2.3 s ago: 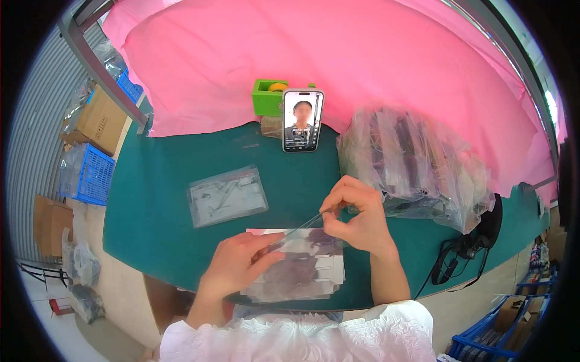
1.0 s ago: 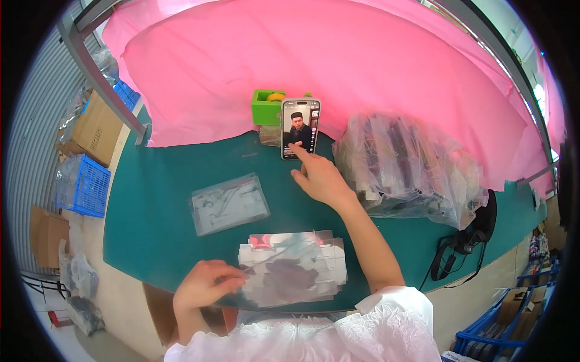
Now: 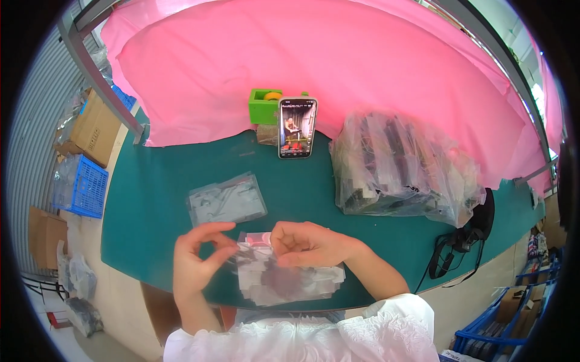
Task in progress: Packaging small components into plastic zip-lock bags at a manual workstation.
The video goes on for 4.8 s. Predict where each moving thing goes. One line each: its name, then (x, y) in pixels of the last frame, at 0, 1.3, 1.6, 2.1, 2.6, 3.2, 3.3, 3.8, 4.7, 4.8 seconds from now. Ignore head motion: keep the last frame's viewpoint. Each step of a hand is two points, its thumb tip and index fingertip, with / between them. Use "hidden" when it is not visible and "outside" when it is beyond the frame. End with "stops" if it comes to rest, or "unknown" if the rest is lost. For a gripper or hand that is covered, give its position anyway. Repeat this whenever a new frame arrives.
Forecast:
clear plastic zip-lock bag: (263, 264) (287, 265) (285, 265) (289, 262) (299, 264) (300, 264) (301, 263) (304, 268) (296, 266) (295, 267)
left hand: (235, 251)/(231, 229) (284, 250)/(283, 221) (285, 250)/(284, 240) (284, 250)/(277, 233) (295, 256)/(288, 234) (302, 266)/(291, 236) (305, 269)/(295, 239) (303, 265)/(296, 254) (279, 262)/(278, 256) (278, 262)/(277, 254)
right hand: (277, 264)/(272, 253) (298, 243)/(287, 228) (295, 244)/(289, 233) (299, 240)/(294, 229) (310, 247)/(302, 234) (313, 252)/(304, 240) (313, 256)/(303, 242) (311, 256)/(306, 246) (314, 248)/(310, 240) (313, 245)/(310, 238)

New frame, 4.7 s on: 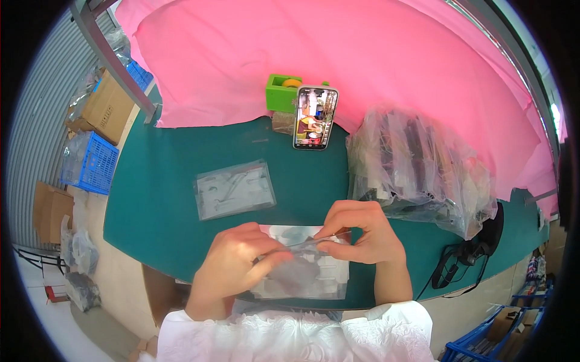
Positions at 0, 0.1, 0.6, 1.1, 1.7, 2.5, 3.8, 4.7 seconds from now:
clear plastic zip-lock bag: (299, 264) (298, 265) (286, 270) (269, 247) (272, 252) (276, 256) (301, 263) (326, 263)
left hand: (282, 258)/(282, 252) (281, 257)/(281, 250) (274, 264)/(276, 257) (297, 249)/(298, 206) (300, 251)/(305, 215) (297, 245)/(300, 229) (310, 248)/(315, 239) (323, 255)/(327, 241)
right hand: (320, 247)/(317, 239) (319, 244)/(317, 236) (306, 261)/(299, 237) (306, 247)/(320, 233) (311, 252)/(323, 235) (310, 241)/(305, 229) (326, 236)/(330, 232) (355, 238)/(355, 231)

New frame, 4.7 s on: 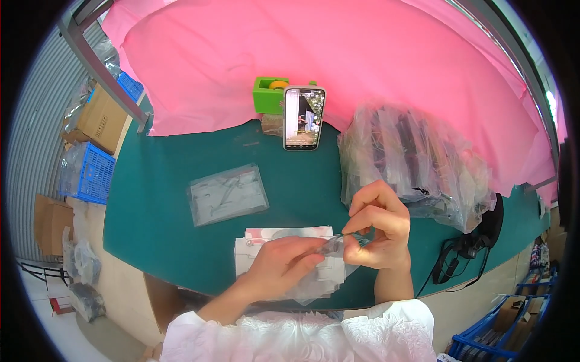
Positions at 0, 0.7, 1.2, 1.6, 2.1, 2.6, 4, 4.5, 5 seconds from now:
clear plastic zip-lock bag: (319, 264) (331, 254) (336, 254) (341, 254) (341, 254) (255, 226) (213, 189) (223, 200) (225, 202)
left hand: (316, 256)/(321, 242) (315, 258)/(321, 247) (315, 263)/(323, 251) (312, 265)/(318, 254) (297, 265)/(306, 250) (219, 243)/(219, 219) (205, 218)/(202, 215) (221, 229)/(212, 228) (221, 227)/(213, 226)
right hand: (348, 238)/(346, 231) (357, 233)/(356, 223) (365, 231)/(364, 221) (371, 229)/(370, 218) (379, 226)/(380, 215) (305, 219)/(295, 192) (252, 203)/(245, 199) (257, 185)/(249, 167) (247, 190)/(240, 180)

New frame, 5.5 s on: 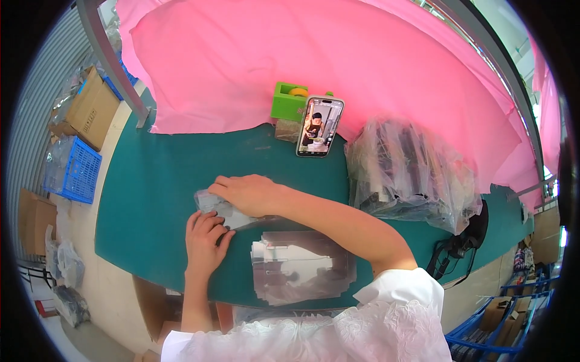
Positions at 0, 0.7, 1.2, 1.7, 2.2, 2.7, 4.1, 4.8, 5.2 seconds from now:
clear plastic zip-lock bag: (302, 267) (302, 267) (302, 267) (302, 267) (304, 266) (321, 286) (312, 268) stops
left hand: (229, 232)/(223, 231) (232, 232)/(225, 232) (233, 231)/(224, 231) (225, 230)/(220, 221) (253, 245)/(252, 241) (296, 260)/(264, 216) (304, 246)/(304, 226) (310, 251)/(306, 242) (309, 252)/(308, 248)
right hand: (230, 203)/(215, 191) (212, 196)/(205, 196) (212, 191)/(205, 184) (286, 285)/(278, 270) (293, 293)/(290, 276) (319, 265)/(303, 254) (319, 239)/(316, 231) (321, 241)/(323, 238) (324, 243)/(325, 240)

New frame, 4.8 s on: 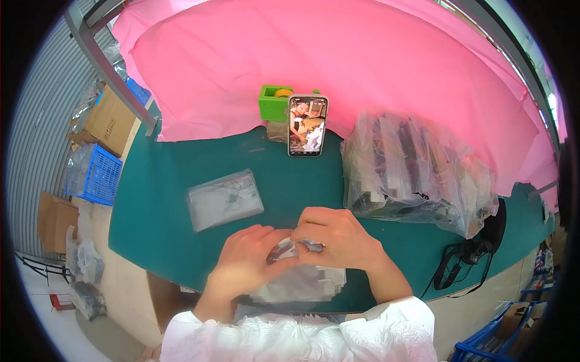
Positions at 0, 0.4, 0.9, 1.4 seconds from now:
left hand: (290, 252)/(287, 243) (289, 253)/(289, 249) (286, 256)/(287, 249) (280, 260)/(285, 250)
right hand: (300, 243)/(299, 240) (303, 245)/(302, 242) (310, 241)/(309, 239) (312, 239)/(311, 237)

